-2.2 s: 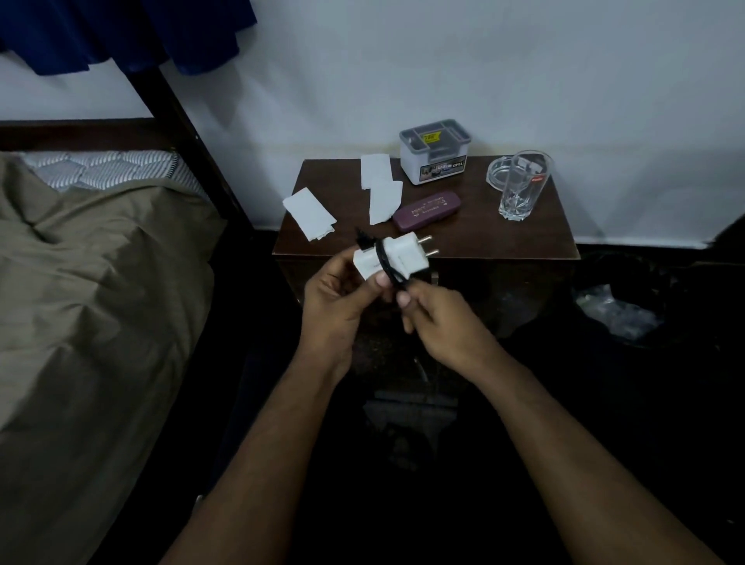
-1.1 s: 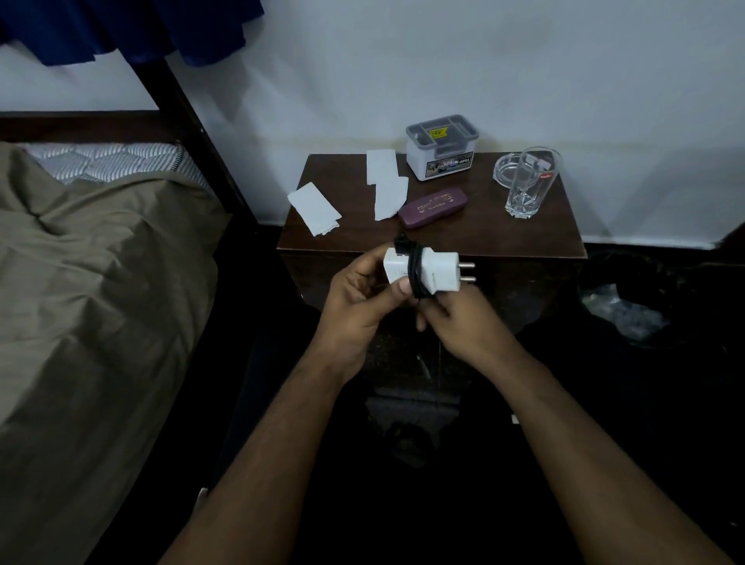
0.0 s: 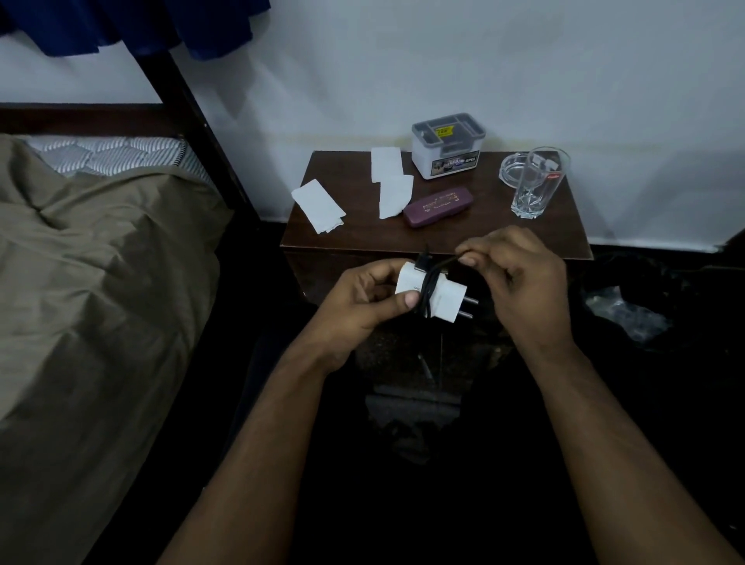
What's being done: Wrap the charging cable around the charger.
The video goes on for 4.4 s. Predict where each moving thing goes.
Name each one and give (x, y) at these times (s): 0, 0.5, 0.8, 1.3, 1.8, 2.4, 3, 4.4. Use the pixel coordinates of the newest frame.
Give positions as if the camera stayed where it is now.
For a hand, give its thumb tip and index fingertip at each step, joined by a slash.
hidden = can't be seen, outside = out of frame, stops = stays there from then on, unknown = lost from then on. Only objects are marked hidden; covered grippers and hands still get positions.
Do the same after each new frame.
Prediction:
white charger with black cable: (432, 291) (435, 310) (435, 307) (429, 294) (422, 303) (419, 309) stops
left hand: (416, 298)/(423, 272) (427, 316)/(429, 292) (431, 314)/(432, 292) (425, 305)/(425, 277) (420, 315)/(424, 283) (415, 319)/(415, 284) (422, 319)/(423, 284) (425, 316)/(419, 299)
right hand: (466, 253)/(462, 249) (481, 262)/(469, 246) (485, 259)/(490, 242) (463, 271)/(453, 255) (446, 287)/(435, 252) (444, 293)/(414, 268) (435, 288)/(427, 276) (435, 263)/(436, 241)

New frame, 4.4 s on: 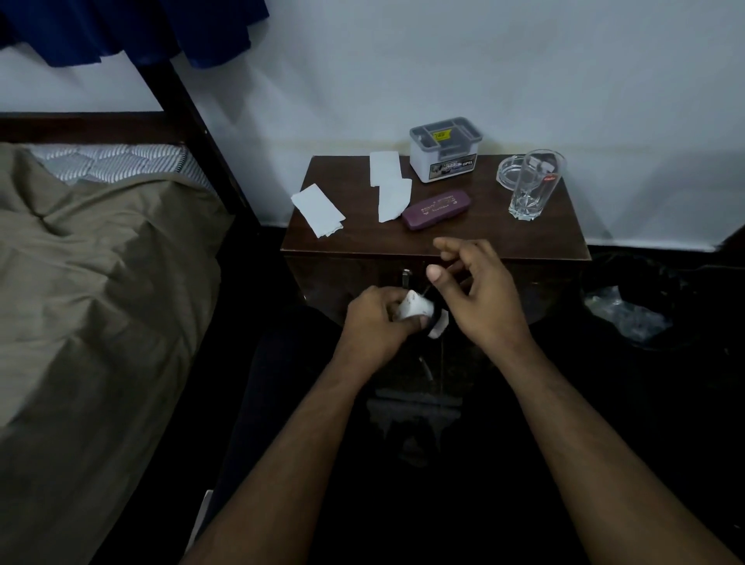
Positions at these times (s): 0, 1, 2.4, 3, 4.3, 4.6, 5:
white charger with black cable: (421, 312) (410, 311) (424, 302) (432, 321) (421, 324) (420, 329) (420, 330)
left hand: (425, 318)/(419, 301) (415, 326)/(408, 294) (435, 311)/(418, 294) (419, 320)/(425, 309) (405, 304)/(414, 303) (399, 310)/(414, 301) (393, 308)/(404, 299)
right hand: (433, 265)/(435, 243) (434, 293)/(410, 265) (451, 256)/(443, 265) (438, 275)/(425, 253) (426, 298)/(425, 304) (421, 309)/(424, 317) (419, 310)/(412, 309)

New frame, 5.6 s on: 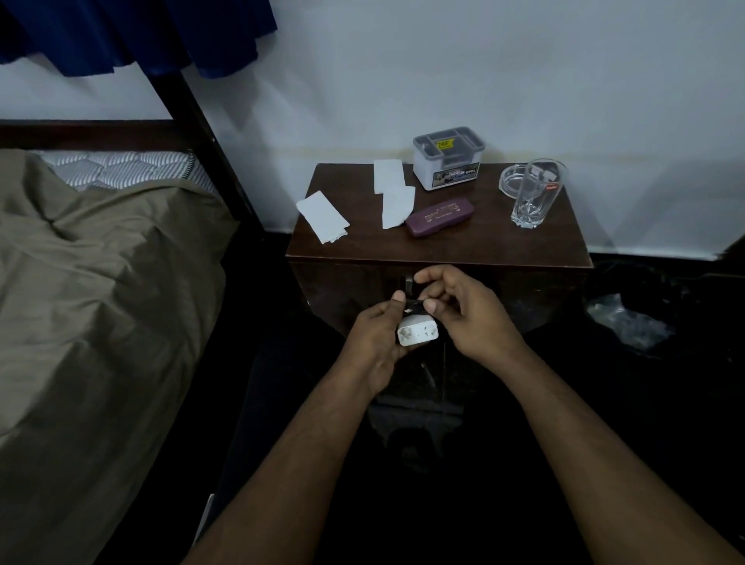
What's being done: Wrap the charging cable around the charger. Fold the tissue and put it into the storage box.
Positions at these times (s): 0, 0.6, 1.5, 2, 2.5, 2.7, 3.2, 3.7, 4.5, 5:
white charger with black cable: (417, 326) (403, 304) (375, 201) (354, 178) (346, 165) (349, 164) (352, 173) stops
folded white tissue: (397, 207) (397, 207) (397, 207) (397, 207) (397, 207) (397, 207) (397, 207) (397, 207) (397, 246) (387, 207)
folded white tissue: (389, 175) (389, 175) (389, 175) (389, 175) (389, 175) (389, 175) (389, 175) (392, 179) (379, 198) (376, 174)
left hand: (403, 292)/(420, 306) (387, 276)/(406, 282) (381, 207)/(371, 194) (363, 169)/(351, 175) (355, 145)/(341, 163) (352, 146)/(339, 158) (380, 170)/(382, 151) (383, 192)/(379, 168) (378, 206)/(375, 191) (392, 194)/(386, 189)
right hand: (427, 305)/(416, 281) (416, 288)/(412, 280) (382, 209)/(386, 194) (366, 187)/(364, 173) (358, 182)/(355, 166) (358, 180)/(359, 161) (394, 193)/(394, 183) (389, 201)/(386, 196) (386, 229)/(391, 213) (384, 186)/(391, 173)

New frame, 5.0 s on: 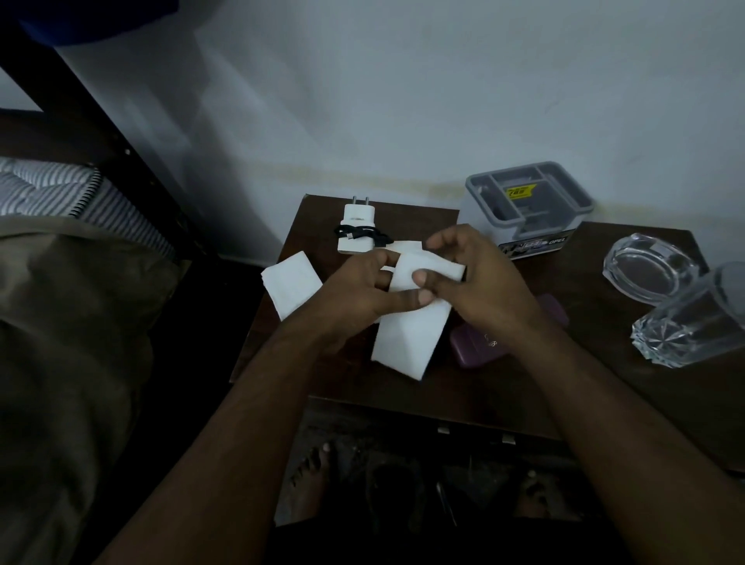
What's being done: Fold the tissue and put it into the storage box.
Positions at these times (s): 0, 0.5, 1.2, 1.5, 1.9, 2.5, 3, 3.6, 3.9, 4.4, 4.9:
folded white tissue: (418, 312) (412, 251) (401, 296) (401, 302) (398, 305) (396, 310) (395, 294) (359, 251) (299, 237) (281, 241) (303, 256)
folded white tissue: (292, 284) (292, 284) (292, 284) (292, 284) (292, 284) (292, 284) (292, 284) (292, 284) (326, 325) (355, 308) (389, 315)
left hand: (431, 297)/(416, 271) (412, 248)/(390, 238) (409, 294)/(388, 294) (395, 291)/(381, 306) (390, 299)/(376, 299) (397, 302)/(368, 283) (412, 291)/(370, 256) (350, 219)/(346, 220) (282, 212)/(278, 227) (266, 212)/(262, 229) (282, 224)/(279, 236)
right hand: (416, 275)/(429, 247) (437, 253)/(450, 228) (423, 302)/(414, 284) (426, 302)/(411, 283) (411, 309)/(411, 288) (405, 297)/(416, 251) (403, 275)/(416, 267) (379, 227)/(374, 241) (334, 297)/(321, 280) (366, 310)/(356, 303) (376, 274)/(387, 267)

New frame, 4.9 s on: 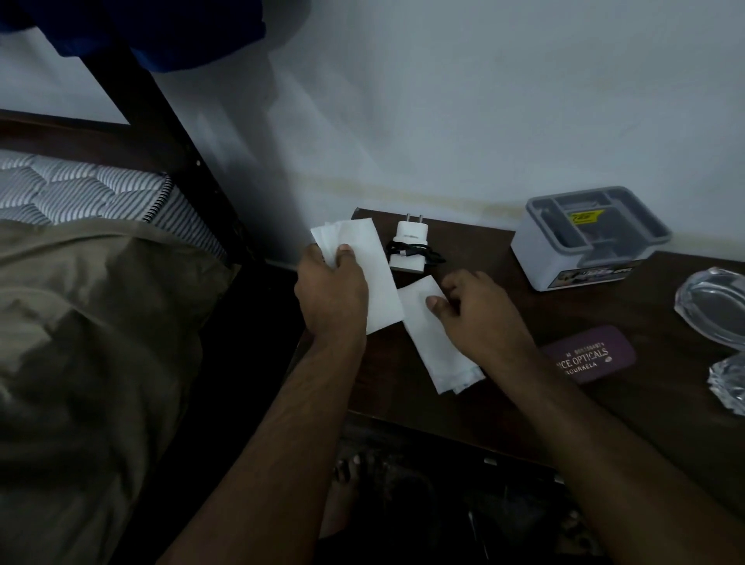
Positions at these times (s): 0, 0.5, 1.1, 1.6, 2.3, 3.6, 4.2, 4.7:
folded white tissue: (365, 275) (365, 279) (374, 313) (428, 310) (435, 312) (373, 295) (388, 312) (403, 311)
folded white tissue: (436, 335) (432, 334) (466, 357) (529, 336) (460, 313) hidden hidden hidden
folded white tissue: hidden hidden (466, 379) (466, 379) (466, 379) (440, 337) (439, 293) hidden
left hand: (340, 240)/(335, 251) (345, 244)/(341, 255) (346, 274)/(347, 290) (408, 284)/(422, 311) (427, 270)/(448, 295) (335, 250)/(347, 270) (351, 275)/(363, 282) (374, 278)/(389, 292)
right hand: (428, 294)/(439, 286) (435, 291)/(440, 288) (476, 294)/(473, 293) (543, 271)/(539, 269) (448, 279)/(446, 273) (441, 312)/(460, 308) (451, 271)/(459, 250) (409, 281)/(407, 234)

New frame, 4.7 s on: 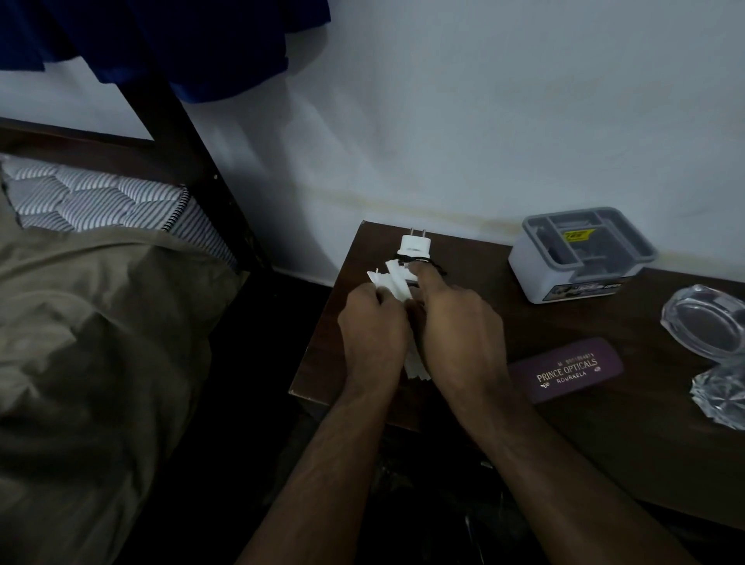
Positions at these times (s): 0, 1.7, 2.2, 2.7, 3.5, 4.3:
folded white tissue: (406, 320) (653, 229) (626, 182) (621, 198) (585, 202) (574, 212)
left hand: (380, 289)/(394, 302) (554, 270)/(557, 252) unknown
right hand: (413, 293)/(411, 249) (651, 233)/(646, 231) (611, 209)/(621, 190) (611, 219)/(616, 221) (574, 233)/(578, 228) (568, 237)/(598, 198)

